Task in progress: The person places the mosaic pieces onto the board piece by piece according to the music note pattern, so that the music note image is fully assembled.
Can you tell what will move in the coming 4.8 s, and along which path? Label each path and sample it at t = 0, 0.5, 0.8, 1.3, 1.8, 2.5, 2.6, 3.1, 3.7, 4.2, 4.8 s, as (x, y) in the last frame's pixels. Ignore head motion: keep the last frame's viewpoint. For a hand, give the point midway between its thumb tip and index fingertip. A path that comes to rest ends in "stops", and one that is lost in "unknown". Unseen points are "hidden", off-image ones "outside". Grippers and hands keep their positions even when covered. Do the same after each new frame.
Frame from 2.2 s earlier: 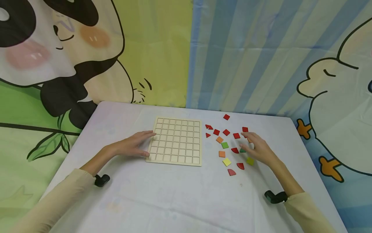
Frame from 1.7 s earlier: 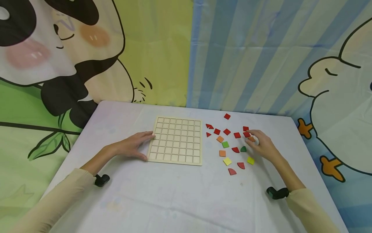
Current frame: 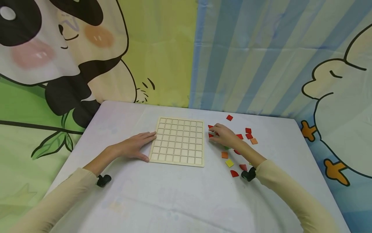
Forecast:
small red triangle tile: (210, 136) (211, 136) (211, 136) (211, 135) (209, 133) (200, 133) stops
right hand: (208, 136) (207, 137) (207, 137) (207, 138) (205, 136) (196, 135) (196, 135) (195, 135) (208, 126) (215, 129) (211, 129)

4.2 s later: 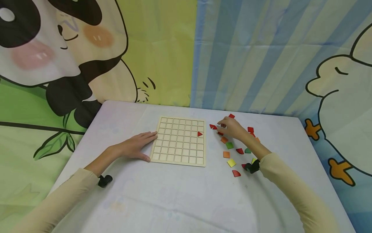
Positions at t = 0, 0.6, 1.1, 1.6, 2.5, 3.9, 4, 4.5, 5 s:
small red triangle tile: (214, 127) (214, 127) (215, 127) (216, 126) (201, 123) (193, 128) stops
right hand: (216, 128) (213, 129) (212, 129) (212, 129) (198, 127) (203, 120) (206, 122) (209, 127) (208, 128)

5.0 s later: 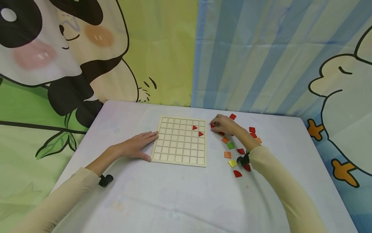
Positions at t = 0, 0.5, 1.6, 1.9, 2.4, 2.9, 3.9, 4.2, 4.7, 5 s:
small red triangle tile: (213, 126) (209, 120) (189, 121) stops
red square tile: (252, 129) (252, 129) (252, 129) (252, 129) (252, 129) (252, 129) (250, 127) (235, 118) (189, 120) (185, 121)
right hand: (209, 128) (204, 124) (185, 123) (187, 121) (227, 123) (258, 129) (250, 129) (233, 121) (187, 121) (182, 122)

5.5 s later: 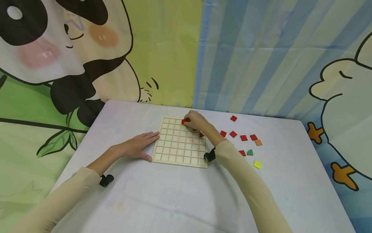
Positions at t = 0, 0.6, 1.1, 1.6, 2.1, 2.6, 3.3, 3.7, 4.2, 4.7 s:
red square tile: (253, 137) (253, 137) (253, 137) (253, 137) (253, 137) (254, 137) (252, 131) (226, 127) (190, 126) (184, 126)
right hand: (182, 122) (182, 124) (186, 121) (240, 137) (254, 138) (253, 139) (251, 134) (225, 129) (189, 128) (182, 128)

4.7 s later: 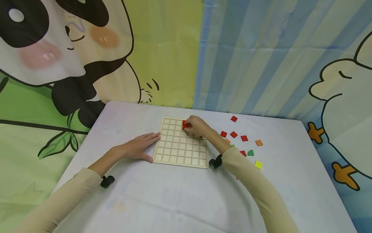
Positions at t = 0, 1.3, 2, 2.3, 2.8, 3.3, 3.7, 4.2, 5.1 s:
red square tile: (234, 119) (234, 119) (234, 119) (234, 119) (234, 119) (233, 118) (213, 121) (198, 125) (192, 128)
right hand: (183, 128) (182, 131) (225, 118) (236, 119) (234, 120) (232, 120) (211, 122) (196, 127) (189, 129)

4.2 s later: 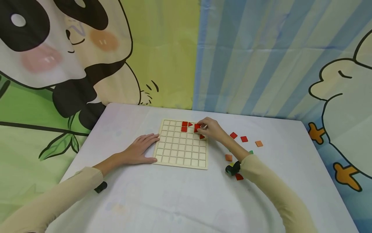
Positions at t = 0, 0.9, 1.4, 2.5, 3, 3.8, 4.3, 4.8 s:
red square tile: (198, 126) (191, 129) stops
red square tile: (244, 139) (244, 139) (244, 139) (244, 139) (244, 139) (244, 139) (243, 134) (212, 133)
right hand: (196, 128) (189, 130) (188, 130) (233, 136) (244, 140) (243, 141) (241, 137) (210, 135)

